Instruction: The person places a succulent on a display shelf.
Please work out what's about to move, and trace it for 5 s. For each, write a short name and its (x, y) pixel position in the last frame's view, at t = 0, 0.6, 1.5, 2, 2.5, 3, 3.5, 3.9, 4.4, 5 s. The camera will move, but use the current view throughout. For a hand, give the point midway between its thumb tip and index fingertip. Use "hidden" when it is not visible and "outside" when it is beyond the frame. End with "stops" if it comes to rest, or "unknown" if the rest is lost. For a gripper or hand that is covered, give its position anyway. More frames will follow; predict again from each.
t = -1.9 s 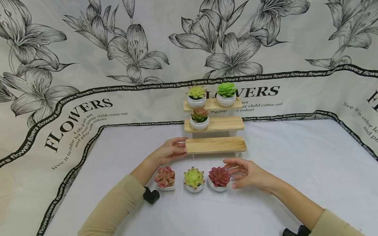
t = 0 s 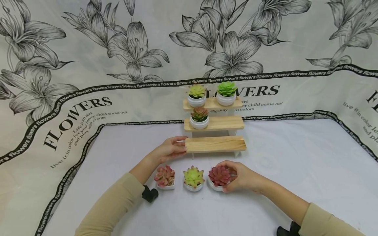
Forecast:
dark red succulent in round white pot: (219, 178) (223, 176) (229, 154) (237, 136) (236, 125) (231, 119) (229, 118) stops
right hand: (224, 178) (228, 175) (235, 152) (243, 135) (241, 125) (235, 119) (234, 117) (233, 117) (234, 116) (241, 116)

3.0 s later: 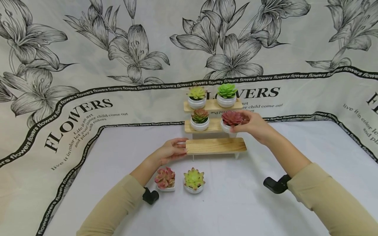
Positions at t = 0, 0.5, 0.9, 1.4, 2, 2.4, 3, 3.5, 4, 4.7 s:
right hand: (236, 121) (234, 119) (234, 118) (234, 118) (241, 118) (246, 122) (241, 138) (230, 156) (216, 172) (202, 178)

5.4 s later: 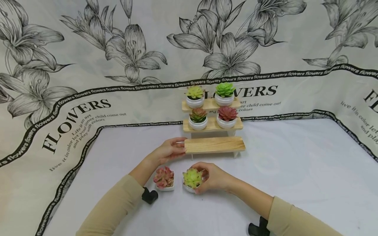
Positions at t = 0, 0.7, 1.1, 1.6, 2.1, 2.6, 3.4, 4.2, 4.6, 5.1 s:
yellow-green succulent in round white pot: (193, 180) (194, 181) (198, 178) (202, 171) (205, 160) (205, 148) (201, 142) stops
right hand: (198, 180) (200, 181) (203, 178) (208, 169) (212, 158) (211, 146) (207, 141) (206, 140) (210, 139) (215, 142)

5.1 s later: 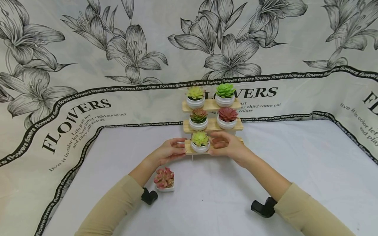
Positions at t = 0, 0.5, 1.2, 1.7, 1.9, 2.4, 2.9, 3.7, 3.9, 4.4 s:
pink succulent in square white pot: (165, 180) (165, 180) (165, 180) (165, 180) (165, 180) (165, 180) (165, 180) (179, 181) (187, 180) (216, 159)
right hand: (215, 142) (224, 148) (214, 167) (200, 172) (195, 174) (182, 178) (174, 180) (187, 181) (194, 180) (223, 159)

